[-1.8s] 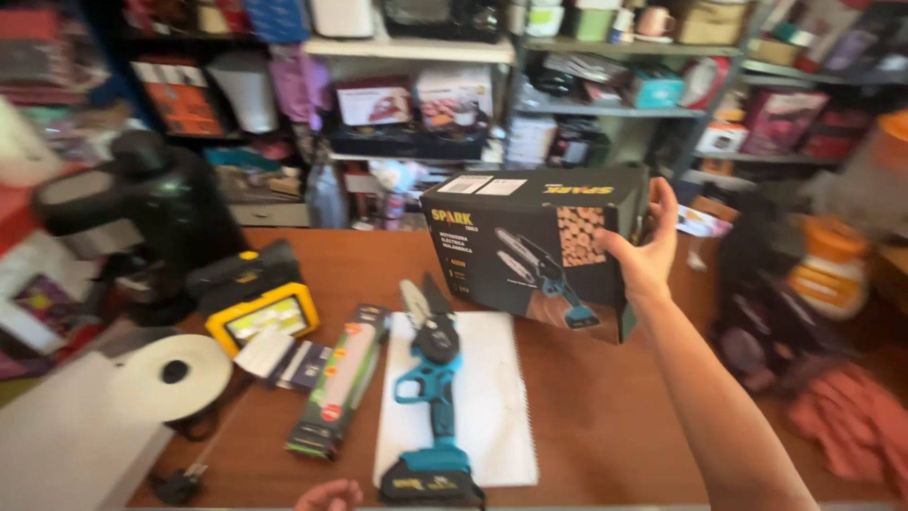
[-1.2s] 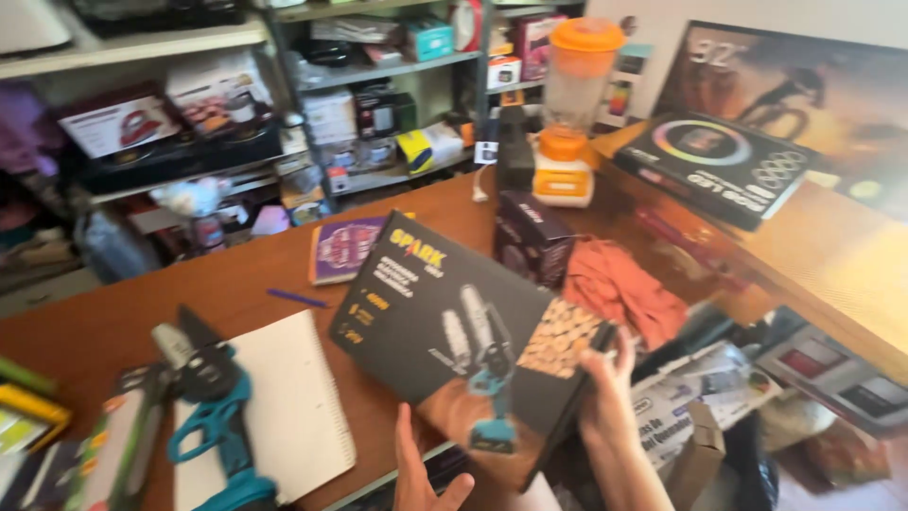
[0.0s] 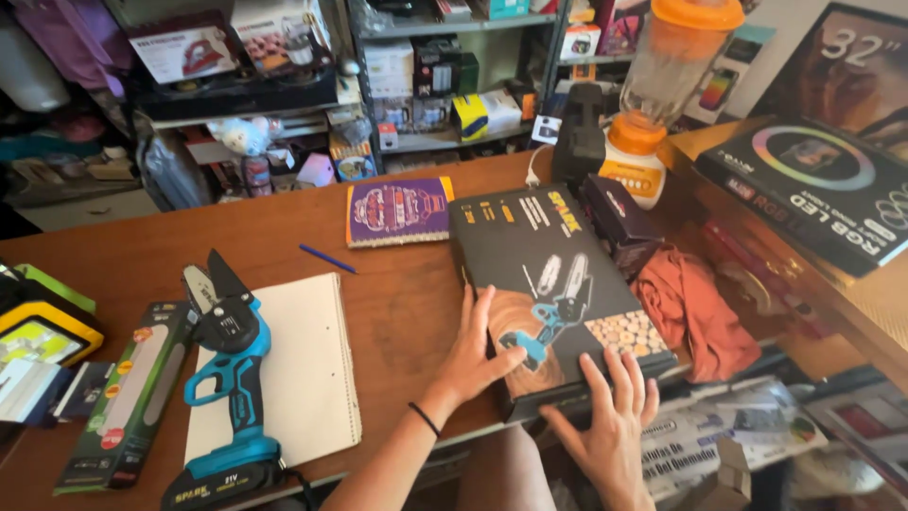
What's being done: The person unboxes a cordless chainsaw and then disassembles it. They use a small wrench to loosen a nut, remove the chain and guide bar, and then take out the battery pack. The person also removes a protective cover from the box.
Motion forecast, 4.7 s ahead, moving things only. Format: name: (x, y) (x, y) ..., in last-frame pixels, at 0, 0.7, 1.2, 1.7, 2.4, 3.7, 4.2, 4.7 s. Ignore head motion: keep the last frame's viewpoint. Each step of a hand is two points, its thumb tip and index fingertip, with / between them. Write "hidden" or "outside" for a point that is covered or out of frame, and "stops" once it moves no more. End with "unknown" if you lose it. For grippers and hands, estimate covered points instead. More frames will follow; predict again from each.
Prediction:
black Spark cardboard chainsaw box: (553, 294) (553, 300) (476, 318) (472, 319) (474, 319) (472, 331) (479, 331) (480, 328)
left hand: (522, 352)/(488, 290) (518, 439)/(479, 366) (402, 406)/(349, 367) (452, 450)/(384, 383) (402, 374)/(341, 339) (390, 416)/(370, 428) (382, 414)/(391, 386) (412, 472)/(390, 434)
right hand: (545, 407)/(586, 360) (624, 398)/(677, 366) outside/(498, 461) (579, 275)/(605, 257) (553, 292)/(588, 260) (514, 453)/(559, 395) (547, 445)/(558, 403) (551, 454)/(549, 433)

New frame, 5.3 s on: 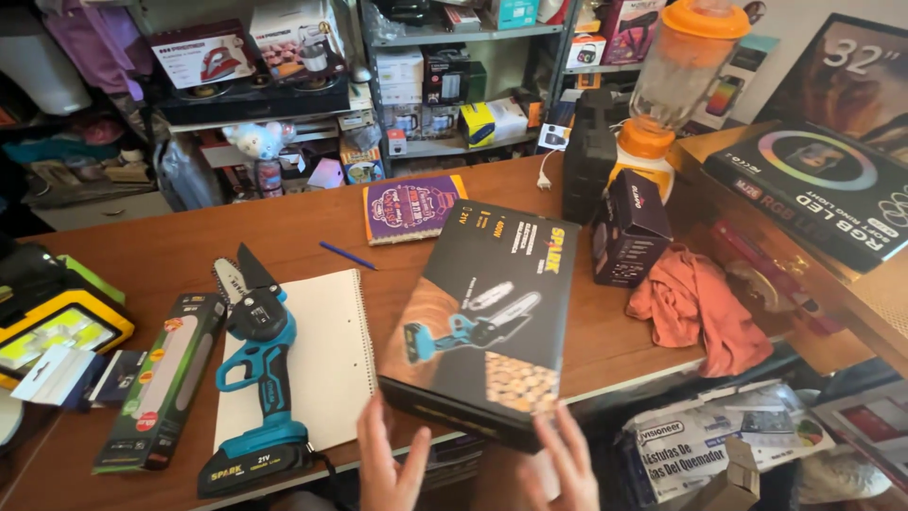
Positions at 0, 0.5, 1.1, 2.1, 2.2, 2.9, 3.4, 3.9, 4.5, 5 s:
black Spark cardboard chainsaw box: (482, 321) (480, 320) (533, 313) (527, 308) (530, 308) (506, 310) (505, 316) (507, 312) (509, 312) (521, 314)
left hand: (423, 432)/(378, 393) (410, 412)/(365, 377) (515, 490)/(514, 455) (470, 415)/(463, 385) (463, 406)/(453, 377) (436, 424)/(421, 395) (408, 362)/(379, 333) (415, 372)/(376, 350) (415, 377)/(383, 354) (410, 386)/(391, 362)
right hand: (526, 464)/(541, 422) (523, 454)/(537, 411) (641, 384)/(660, 359) (492, 428)/(532, 395) (493, 427)/(531, 396) (614, 406)/(654, 374) (610, 404)/(574, 404) (622, 403)/(610, 402) (629, 403)/(609, 395) (633, 414)/(613, 408)

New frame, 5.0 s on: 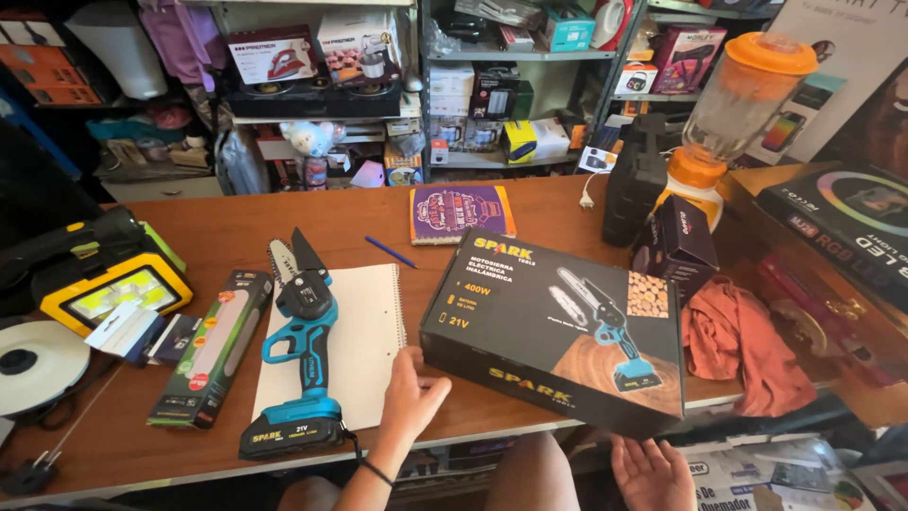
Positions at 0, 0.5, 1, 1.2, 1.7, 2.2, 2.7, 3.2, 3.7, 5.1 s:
black Spark cardboard chainsaw box: (556, 326) (555, 333) (560, 343) (558, 342) (557, 345) (558, 348) (557, 353) (546, 367) (561, 355) (586, 291)
left hand: (444, 381)/(426, 356) (439, 341)/(433, 330) (418, 357)/(427, 355) (437, 372)/(459, 380) (447, 373)/(463, 401) (444, 376)/(461, 408) (444, 394)/(477, 402) (432, 416)/(438, 448) (463, 429)/(452, 379) (510, 433)/(503, 383)
right hand: (661, 442)/(640, 434) (670, 434)/(641, 428) (686, 451)/(646, 430) (684, 450)/(646, 432) (681, 454)/(649, 434) (663, 462)/(700, 442) (536, 476)/(566, 413) (609, 491)/(578, 453) (720, 465)/(713, 463) (719, 289)/(818, 266)

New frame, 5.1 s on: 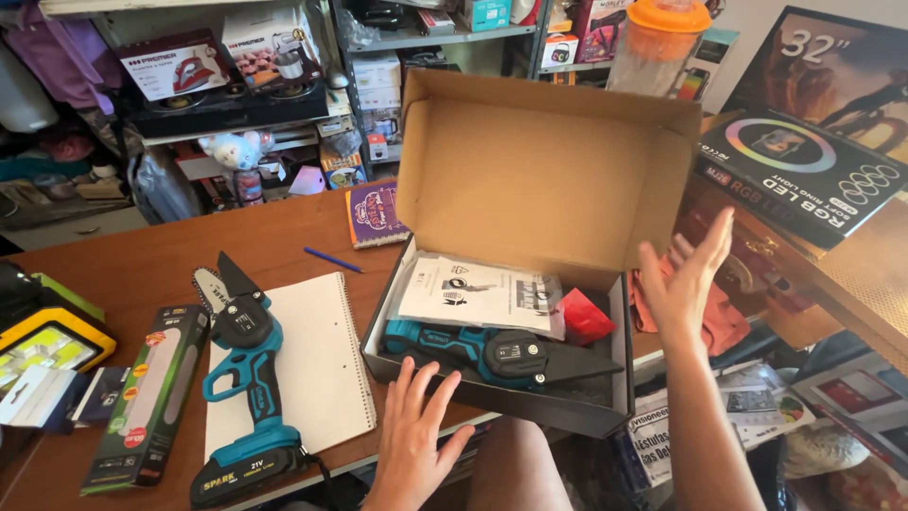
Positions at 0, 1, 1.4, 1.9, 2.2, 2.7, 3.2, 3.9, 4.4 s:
black Spark cardboard chainsaw box: (525, 270) (521, 267) (542, 275) (545, 256) stops
white instruction manual in plastic bag: (480, 295) (480, 295) (480, 295) (480, 295) (480, 295) (491, 240) (482, 230) (471, 233) (482, 249)
left hand: (471, 424)/(456, 376) (506, 453)/(452, 383) (477, 380)/(424, 332) (435, 300)/(404, 264) (441, 301)/(438, 277) (478, 311)/(493, 273) (476, 309)/(485, 260) (398, 390)/(394, 356) (198, 351)/(196, 339)
right hand: (647, 248)/(727, 212) (616, 267)/(629, 285) (632, 298)/(653, 286) (602, 295)/(632, 291) (608, 327)/(671, 312) (519, 307)/(503, 274) (496, 305)/(505, 292) (513, 263)/(513, 259) (415, 333)/(403, 333)

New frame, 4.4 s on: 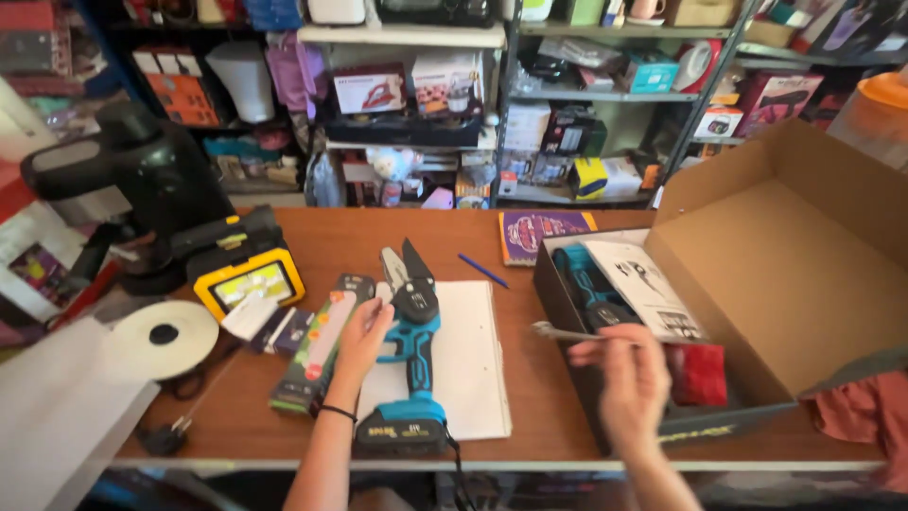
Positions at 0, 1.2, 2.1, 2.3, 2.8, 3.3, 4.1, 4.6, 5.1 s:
teal cordless mini chainsaw with battery: (414, 342) (435, 354) (446, 351) (447, 353) (444, 351) (440, 349) (445, 355) (438, 350) (430, 348)
small silver wrench: (589, 335) (458, 280) (454, 286) (454, 286) (451, 294) (447, 302) (444, 300) (428, 305) (423, 310)
left hand: (388, 309)/(382, 300) (405, 275)/(411, 286) (424, 287)/(419, 274) (428, 293)/(424, 279) (426, 286)/(423, 277) (425, 284)/(423, 274) (424, 302)/(425, 290) (422, 288)/(423, 280) (421, 281)/(428, 281)
right hand: (621, 338)/(604, 336) (486, 271)/(481, 272) (480, 276)/(474, 277) (480, 276)/(473, 279) (479, 286)/(473, 294) (455, 305)/(462, 314) (445, 305)/(460, 312) (416, 332)/(438, 325) (416, 328)/(426, 328)

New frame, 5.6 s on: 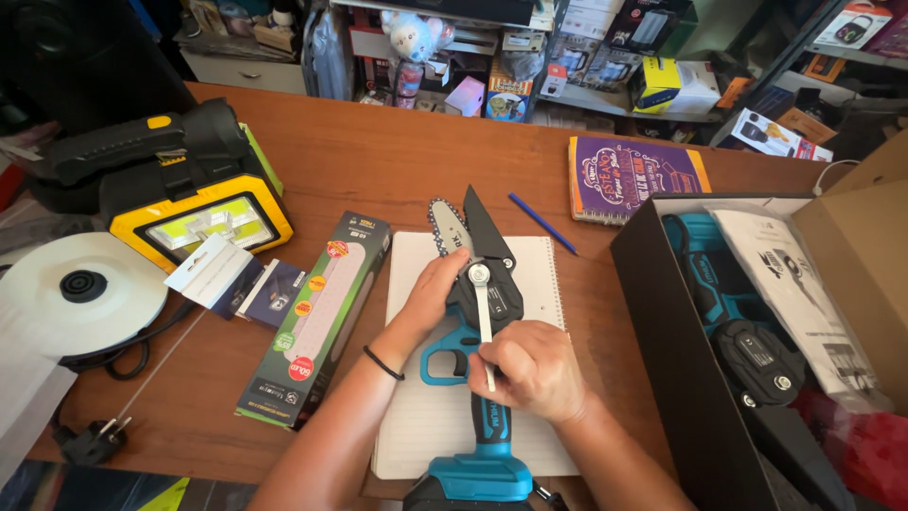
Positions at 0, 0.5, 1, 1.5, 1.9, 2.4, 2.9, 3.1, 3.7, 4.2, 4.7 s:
small silver wrench: (485, 324) (480, 325) (492, 323) (499, 320) (531, 285) (535, 267) (534, 270) stops
left hand: (467, 248)/(480, 276) (469, 250)/(477, 278) (475, 255)/(468, 248) (472, 256)/(466, 247) (468, 254)/(463, 243) (469, 255)/(465, 244) (473, 252)/(467, 240) (474, 255)/(467, 241) (480, 260)/(469, 243) (477, 260)/(468, 245) (464, 244)/(463, 228)
right hand: (475, 350)/(493, 355) (457, 356)/(483, 358) (479, 349)/(497, 357) (490, 346)/(512, 354) (543, 296)/(551, 292) (571, 264)/(560, 261) (566, 269)/(558, 264) (565, 274)/(559, 271) (559, 287)/(553, 284) (561, 286)/(567, 270) (560, 283)/(575, 256)

